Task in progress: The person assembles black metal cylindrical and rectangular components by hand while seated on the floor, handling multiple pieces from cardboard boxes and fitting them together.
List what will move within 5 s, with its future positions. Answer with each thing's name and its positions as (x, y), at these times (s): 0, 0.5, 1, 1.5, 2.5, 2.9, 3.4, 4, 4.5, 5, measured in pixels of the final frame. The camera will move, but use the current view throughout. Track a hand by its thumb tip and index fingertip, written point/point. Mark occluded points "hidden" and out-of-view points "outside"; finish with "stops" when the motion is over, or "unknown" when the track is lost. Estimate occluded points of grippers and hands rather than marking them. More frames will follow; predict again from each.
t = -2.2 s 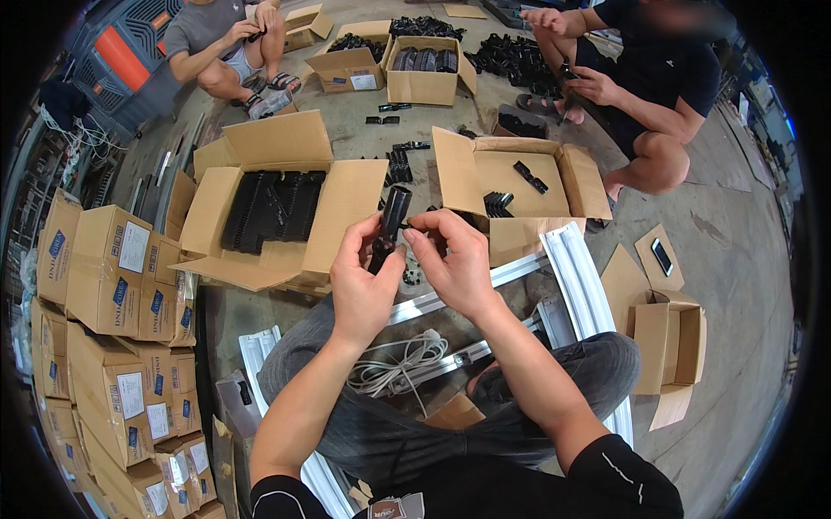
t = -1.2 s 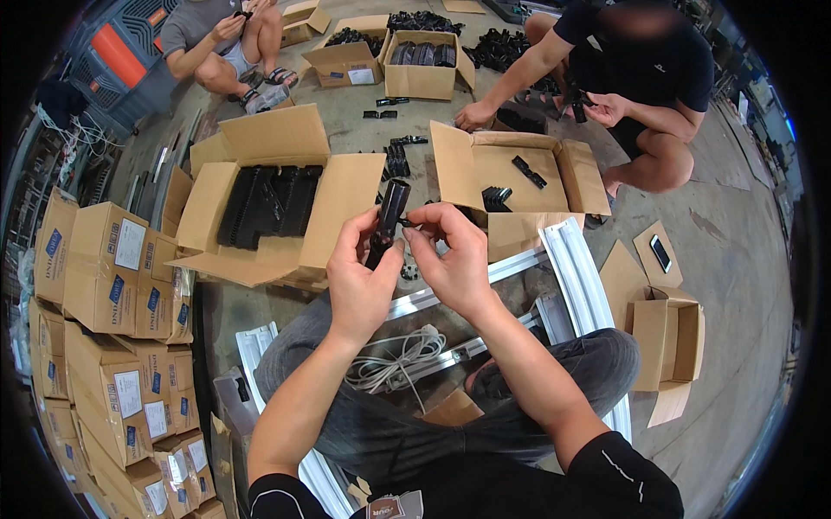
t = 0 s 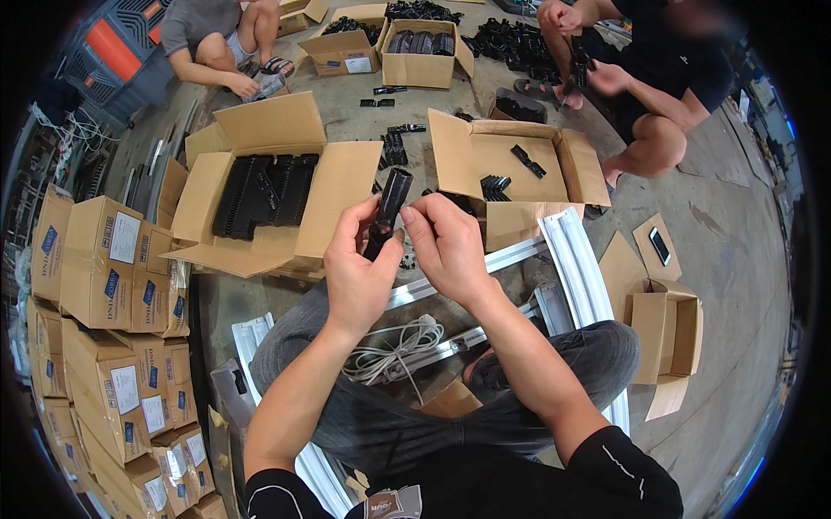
black metal pipe joint: (386, 214) (388, 216) (388, 212) (385, 216) (383, 215) (368, 221) (327, 222) (293, 219) (303, 222) (338, 222)
left hand: (400, 233)/(384, 201) (399, 235)/(385, 203) (399, 231)/(386, 200) (398, 235)/(383, 204) (396, 231)/(382, 203) (374, 224)/(371, 205) (351, 223)/(343, 207) (287, 211)/(317, 206) (285, 203)/(327, 201) (322, 199)/(360, 207)
right hand: (403, 217)/(414, 214) (405, 220)/(416, 215) (410, 209)/(413, 218) (405, 215)/(414, 209) (407, 208)/(410, 223) (434, 189)/(421, 217) (444, 236)/(445, 236) (438, 262)/(439, 259) (430, 246)/(435, 243) (405, 196)/(393, 191)

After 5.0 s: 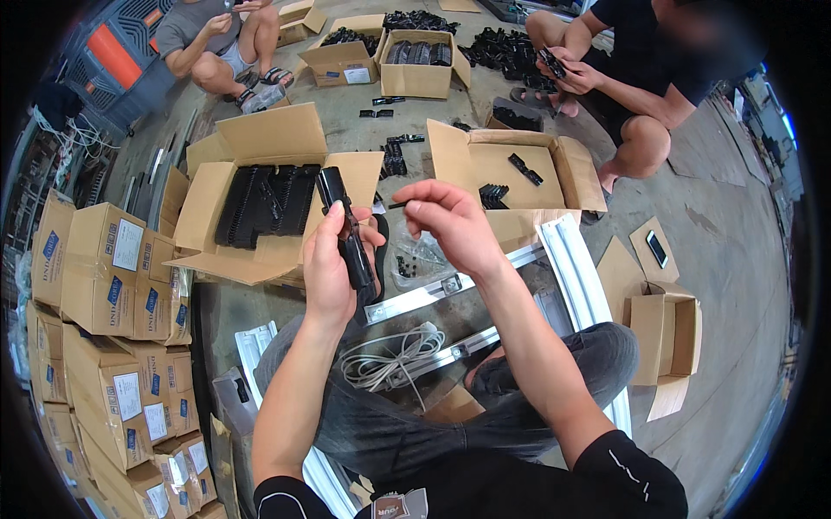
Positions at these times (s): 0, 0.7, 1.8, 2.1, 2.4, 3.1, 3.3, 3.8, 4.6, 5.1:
black metal pipe joint: (347, 230) (369, 236) (382, 237) (373, 244) (376, 245) (360, 240) (358, 238) (351, 236) (361, 231) (368, 222)
small black bolt: (397, 205) (388, 244) (395, 253) (398, 260) (401, 263) (386, 249) (383, 255) (380, 255) hidden hidden
left hand: (332, 207)/(368, 215) (359, 215)/(384, 224) (387, 240)/(394, 215) (384, 263)/(381, 228) (387, 268)/(383, 234) (367, 248)/(362, 220) (365, 257)/(360, 222) (360, 260)/(354, 223) (361, 223)/(358, 219) (367, 225)/(385, 225)
right hand: (411, 205)/(400, 200) (398, 248)/(401, 245) (402, 247)/(406, 249) (403, 253)/(406, 253) (409, 254)/(412, 254) (394, 257)/(396, 250) (391, 266)/(390, 252) (387, 262)/(393, 256) (381, 265)/(387, 233) (397, 244)/(384, 229)

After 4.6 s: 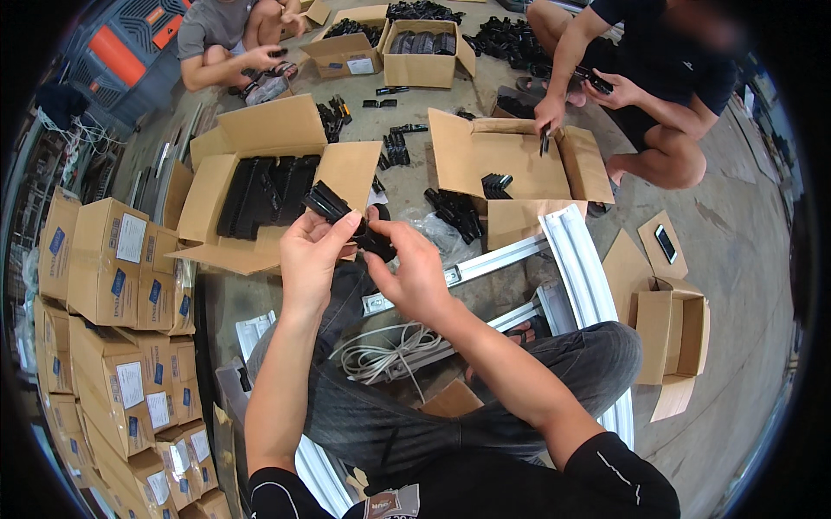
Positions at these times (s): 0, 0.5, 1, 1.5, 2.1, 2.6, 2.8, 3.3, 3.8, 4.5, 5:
black metal pipe joint: (349, 222) (356, 212) (327, 205) (286, 196) (298, 202) (342, 196) (347, 197) (352, 196) stops
left hand: (348, 214)/(346, 210) (353, 215)/(373, 215) (321, 205)/(342, 205) (273, 200)/(293, 193) (291, 203)/(311, 198) (339, 199)/(352, 190) (349, 202)/(359, 195) (357, 204)/(365, 200) stops
right hand: (370, 256)/(376, 223) (385, 235)/(373, 219) (410, 207)/(405, 212) (412, 262)/(413, 260) (418, 250)/(420, 248) (392, 203)/(388, 197) (380, 220)/(381, 211) (376, 227)/(379, 219) (377, 226)/(380, 217) (372, 226)/(381, 219) (371, 230)/(385, 223)

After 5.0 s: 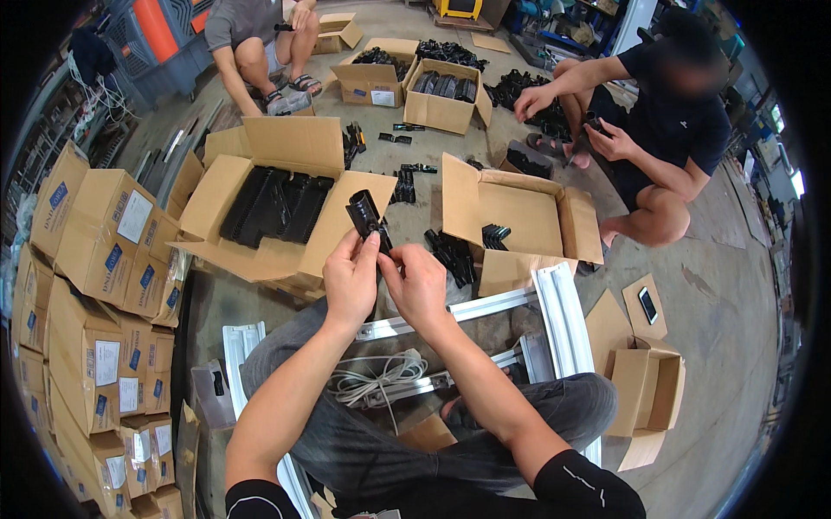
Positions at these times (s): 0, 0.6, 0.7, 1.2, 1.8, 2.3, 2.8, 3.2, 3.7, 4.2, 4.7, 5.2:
black metal pipe joint: (370, 224) (368, 222) (371, 220) (377, 221) (368, 222) (370, 227) (352, 231) (352, 232) (359, 233) (359, 230) (361, 234) (365, 236)

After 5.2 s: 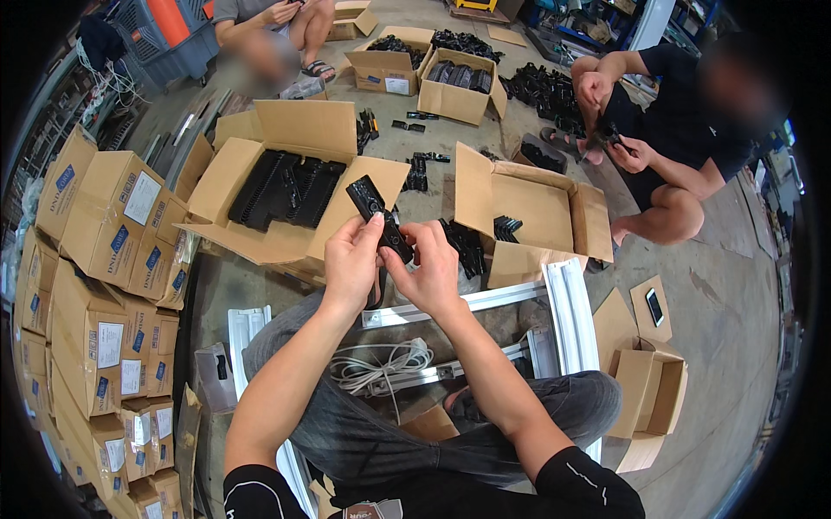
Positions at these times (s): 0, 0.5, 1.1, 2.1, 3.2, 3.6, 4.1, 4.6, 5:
black metal pipe joint: (379, 218) (386, 223) (453, 240) (446, 234) stops
left hand: (377, 218)/(386, 224) (385, 223)/(391, 221) (412, 256)/(388, 225) (396, 263)/(384, 230) (385, 269)/(377, 234) (387, 270)/(378, 238) (373, 250)/(360, 230) (279, 202)/(276, 216) (299, 216)/(295, 222)
right hand: (388, 247)/(404, 240) (384, 253)/(404, 227) (453, 257)/(461, 262) (426, 289)/(427, 289) (436, 275)/(430, 267) (436, 280)/(433, 279) (438, 258)/(439, 264) (428, 257)/(431, 262) (436, 259)/(439, 265)

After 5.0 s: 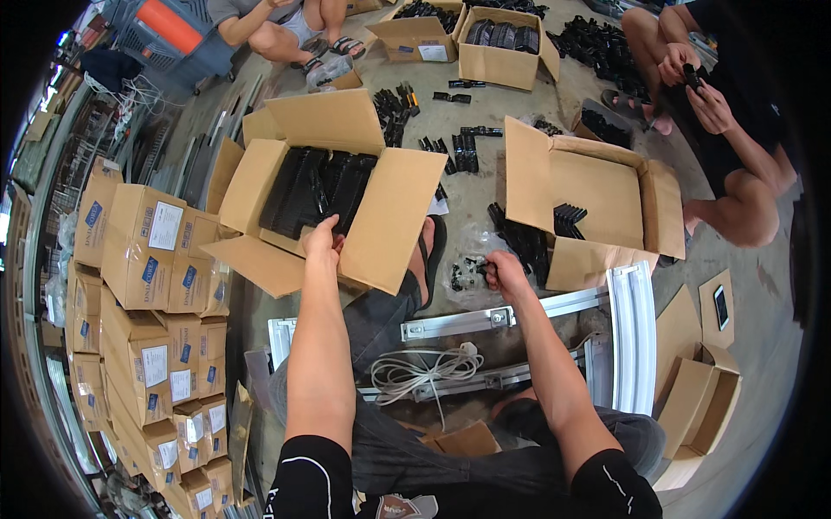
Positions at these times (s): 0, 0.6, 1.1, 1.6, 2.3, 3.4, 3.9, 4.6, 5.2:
small black bolt: (486, 265) (491, 263) (536, 228) (599, 230) (578, 201) (544, 259) hidden hidden hidden
pair of black metal joint halves: (319, 219) (333, 232) (322, 231) (273, 229) (243, 290) (377, 308) (461, 255) (498, 255) (500, 255)
left hand: (334, 217)/(332, 223) (335, 212)/(333, 218) (318, 223)/(322, 225) (273, 235)/(279, 233) (237, 324)/(248, 319) (346, 354)/(371, 335) (433, 294)/(455, 270) (493, 290)/(471, 264) (486, 275)/(485, 256)
right hand: (488, 257)/(492, 264) (495, 256)/(498, 263) (532, 218)/(537, 230) (598, 215)/(597, 222) (581, 188)/(572, 192) (546, 236)/(542, 255) (494, 245)/(491, 268) (528, 226)/(516, 260) (569, 212)/(517, 231)

